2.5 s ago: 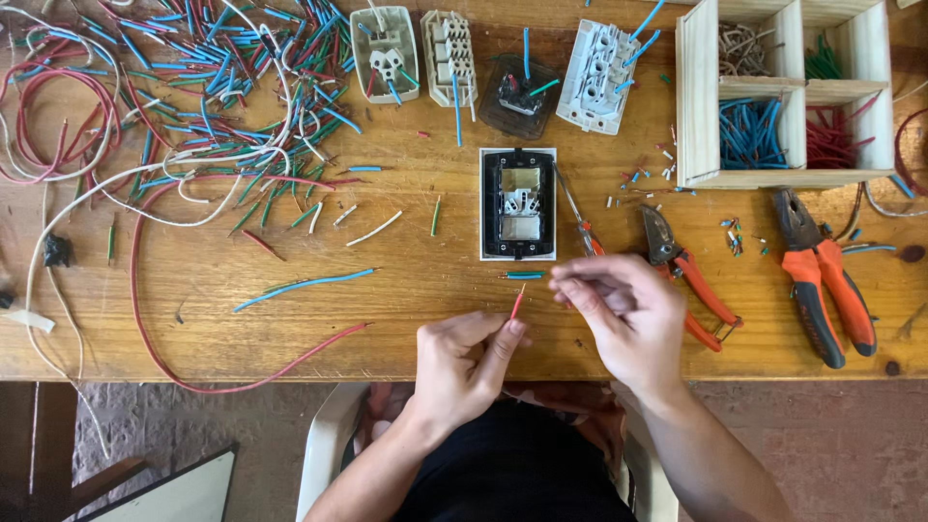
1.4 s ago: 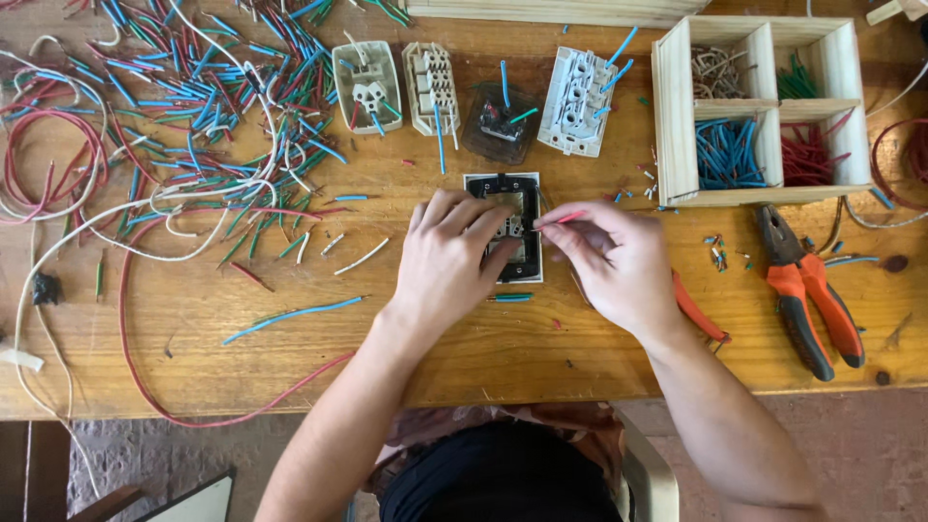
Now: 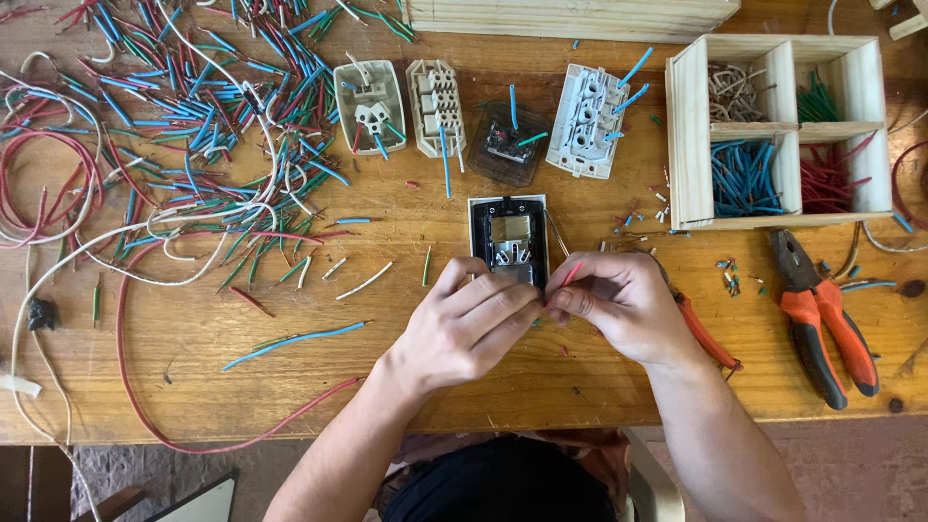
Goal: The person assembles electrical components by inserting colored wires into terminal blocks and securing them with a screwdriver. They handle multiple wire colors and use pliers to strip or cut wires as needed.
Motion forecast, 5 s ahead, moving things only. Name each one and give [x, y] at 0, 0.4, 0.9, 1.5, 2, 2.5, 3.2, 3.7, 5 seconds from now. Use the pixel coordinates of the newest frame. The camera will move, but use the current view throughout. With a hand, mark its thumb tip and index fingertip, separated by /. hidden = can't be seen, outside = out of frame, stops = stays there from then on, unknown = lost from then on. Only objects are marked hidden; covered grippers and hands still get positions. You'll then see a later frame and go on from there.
black socket with white faceplate: [509, 246] [509, 246] [509, 246] [512, 257] [512, 254] [512, 256] [513, 256] [514, 256] [533, 258]
short red wire: [567, 280] [564, 288] [572, 282] [580, 249] [573, 242] [548, 238] [541, 253] hidden [509, 268]
orange-handled screwdriver: [560, 239] [560, 239] [560, 239] [560, 239] [560, 239] [560, 239] hidden hidden [626, 331]
left hand: [532, 302]/[536, 311] [541, 315]/[541, 323] [528, 295]/[532, 302] [513, 269]/[510, 239] [518, 266]/[509, 239] [516, 269]/[509, 241] [515, 268]/[512, 240] [514, 270]/[514, 240] [522, 266]/[531, 240]
right hand: [555, 293]/[548, 296] [558, 293]/[548, 304] [567, 287]/[559, 284] [583, 246]/[574, 243] [573, 249]/[568, 245] [549, 239]/[546, 236] [532, 258]/[533, 247] [542, 266]/[524, 268] [666, 370]/[645, 330]

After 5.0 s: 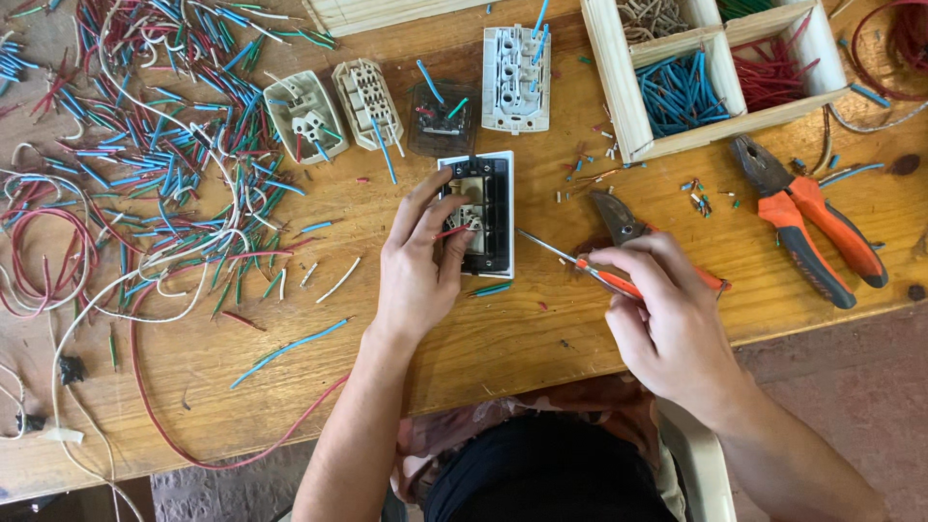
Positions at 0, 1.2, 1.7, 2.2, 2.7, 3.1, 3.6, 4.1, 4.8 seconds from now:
black socket with white faceplate: [477, 216] [459, 211] [463, 214] [454, 214] [453, 216] [456, 216] [458, 219] [448, 218] [449, 220]
short red wire: [455, 231] [456, 236] [460, 241] [458, 244] [463, 247] stops
orange-handled screwdriver: [583, 265] [536, 254] [536, 254] [534, 244] [527, 243] [532, 245] [539, 256] [532, 252] [529, 246]
left hand: [469, 226]/[467, 198] [464, 223]/[459, 202] [467, 227]/[462, 206] [459, 227]/[455, 206] [457, 229]/[451, 207] [460, 228]/[455, 206] [462, 233]/[457, 211] [454, 233]/[449, 211] [457, 235]/[450, 215]
right hand: [622, 292]/[590, 257] [555, 268]/[546, 251] [543, 265]/[541, 252] [547, 252]/[545, 242] [537, 258]/[531, 242] [550, 252]/[538, 243] [544, 265]/[540, 243] [543, 260]/[534, 246] [541, 251]/[535, 240]

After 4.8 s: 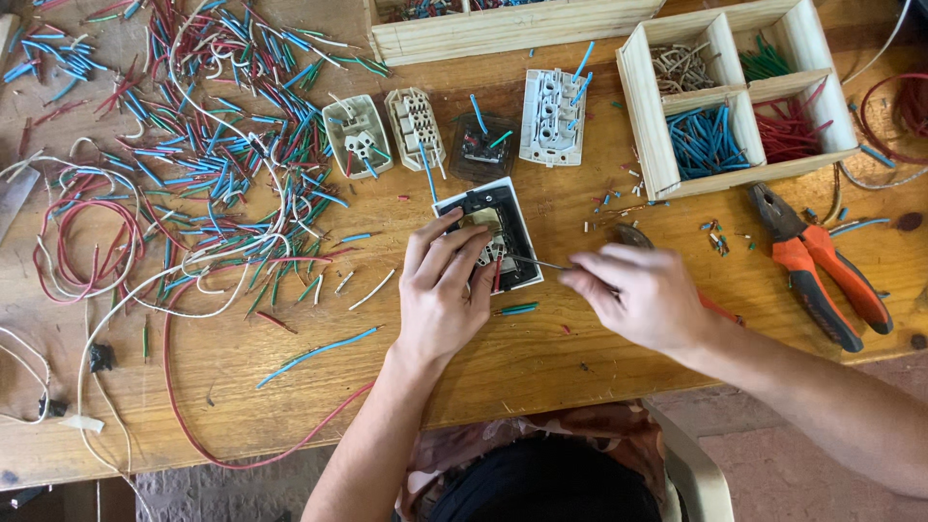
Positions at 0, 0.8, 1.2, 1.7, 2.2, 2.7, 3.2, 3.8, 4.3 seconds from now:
black socket with white faceplate: [489, 241] [492, 249] [497, 254] [501, 257] [500, 253] [498, 256] [493, 244] [472, 247] [473, 249]
short red wire: [497, 271] [503, 273] [503, 280] [505, 280] [505, 277] [507, 277] [502, 270] [480, 263] [483, 264]
left hand: [494, 255]/[490, 236] [501, 264]/[497, 241] [506, 267]/[505, 247] [509, 270]/[506, 249] [507, 267]/[506, 244] [506, 269]/[502, 245] [502, 260]/[497, 237] [481, 256]/[470, 236] [484, 259]/[475, 238]
right hand: [571, 276]/[566, 265] [564, 281]/[546, 280] [568, 292]/[563, 295] [567, 299]/[557, 295] [570, 289]/[552, 293] [577, 287]/[565, 285] [566, 281]/[551, 281] [569, 252]/[563, 248] [556, 296]/[547, 296]

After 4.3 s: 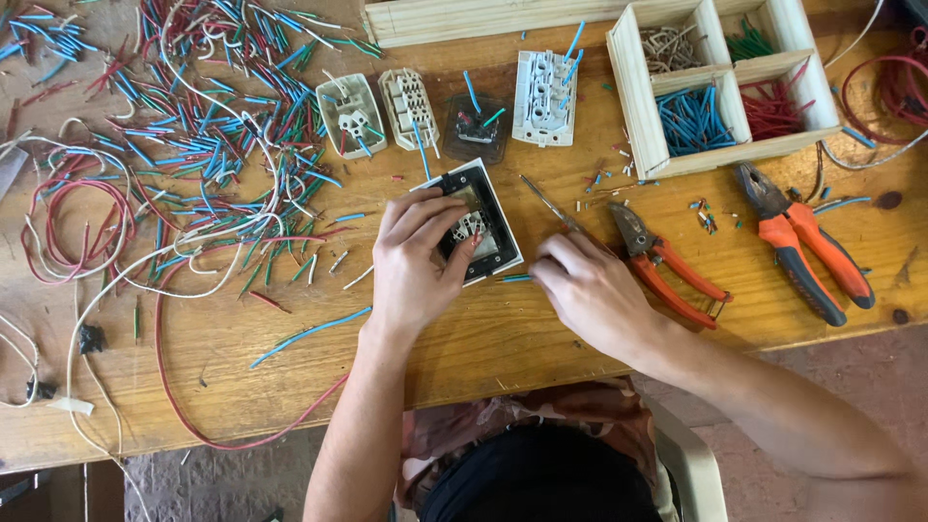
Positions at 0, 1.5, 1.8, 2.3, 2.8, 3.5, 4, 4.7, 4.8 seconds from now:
short green wire: [516, 280] [545, 254] [550, 249] [562, 250] [556, 258] [564, 211] [560, 203] [505, 243] [507, 243]
short blue wire: [516, 276] [516, 276] [538, 316] [538, 265] [541, 263] [534, 271] stops
left hand: [478, 234]/[468, 211] [558, 363]/[535, 333] [525, 310]/[519, 321] [540, 270]/[520, 271] [530, 281]/[535, 282] [480, 236]/[468, 210] [473, 237]/[464, 211] [479, 247]/[477, 230] [485, 253]/[488, 249]
right hand: [549, 273]/[540, 273] [576, 241]/[564, 250] [580, 241]/[567, 247] [576, 244]/[574, 246] [559, 268]/[543, 261] [560, 214]/[552, 211] [558, 202]/[548, 200] [506, 243]/[491, 234] [506, 240]/[495, 238]

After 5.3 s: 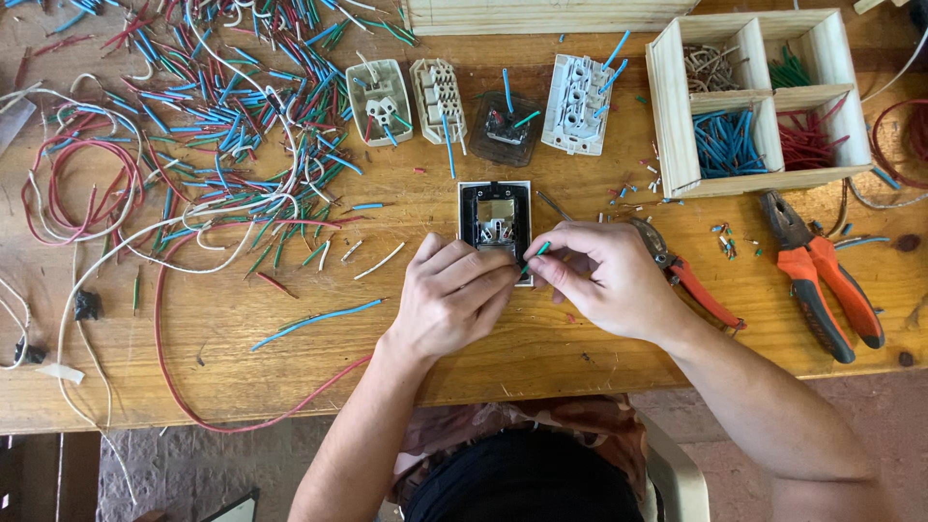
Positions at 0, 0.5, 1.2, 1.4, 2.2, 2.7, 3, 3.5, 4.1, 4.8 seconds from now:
short green wire: [536, 257] [538, 248] [490, 210] [490, 208] [490, 222] [488, 232] [490, 232] [488, 223] [486, 236] [486, 238]
left hand: [512, 268]/[517, 280] [501, 258]/[509, 263] [482, 249]/[483, 231] [486, 248]/[484, 231] stops
right hand: [540, 261]/[528, 261] [539, 253]/[528, 249] [491, 212]/[484, 220] [495, 218]/[490, 218] [497, 224]/[479, 225] [499, 227]/[477, 236] [500, 226]/[479, 236] [498, 221]/[474, 226] [500, 228]/[481, 238] [497, 231]/[477, 240]

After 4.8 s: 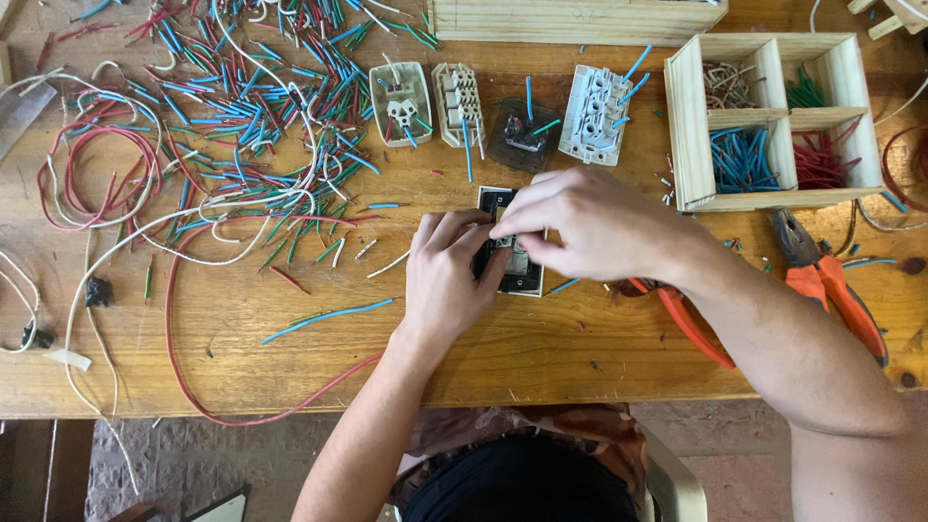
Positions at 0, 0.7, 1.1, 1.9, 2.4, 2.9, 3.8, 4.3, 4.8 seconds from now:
black socket with white faceplate: [510, 241] [511, 244] [512, 253] [528, 263] [534, 246] [528, 239] [524, 238] stops
short red wire: hidden hidden [529, 250] [535, 249] [501, 222] [501, 237] [509, 237] stops
short green wire: [503, 241] hidden hidden [524, 256] [503, 240] [503, 247] [509, 251] stops
orange-handled screwdriver: hidden hidden [600, 244] [640, 261] [618, 312] [600, 295] [602, 279] [601, 283] [594, 283]
left hand: [502, 248]/[499, 232] [504, 250]/[501, 234] [516, 259]/[500, 251] [510, 294]/[522, 222] [530, 277]/[509, 231] [519, 275]/[504, 216] [520, 272]/[506, 212] [519, 276]/[511, 215] [524, 271]/[509, 219]
right hand: [515, 235]/[494, 242] [515, 238]/[515, 241] [594, 283]/[590, 266] [647, 288]/[636, 250] [613, 329]/[608, 297] [606, 315]/[599, 292] [607, 281]/[603, 274] [597, 290]/[587, 268] [583, 290]/[582, 276]

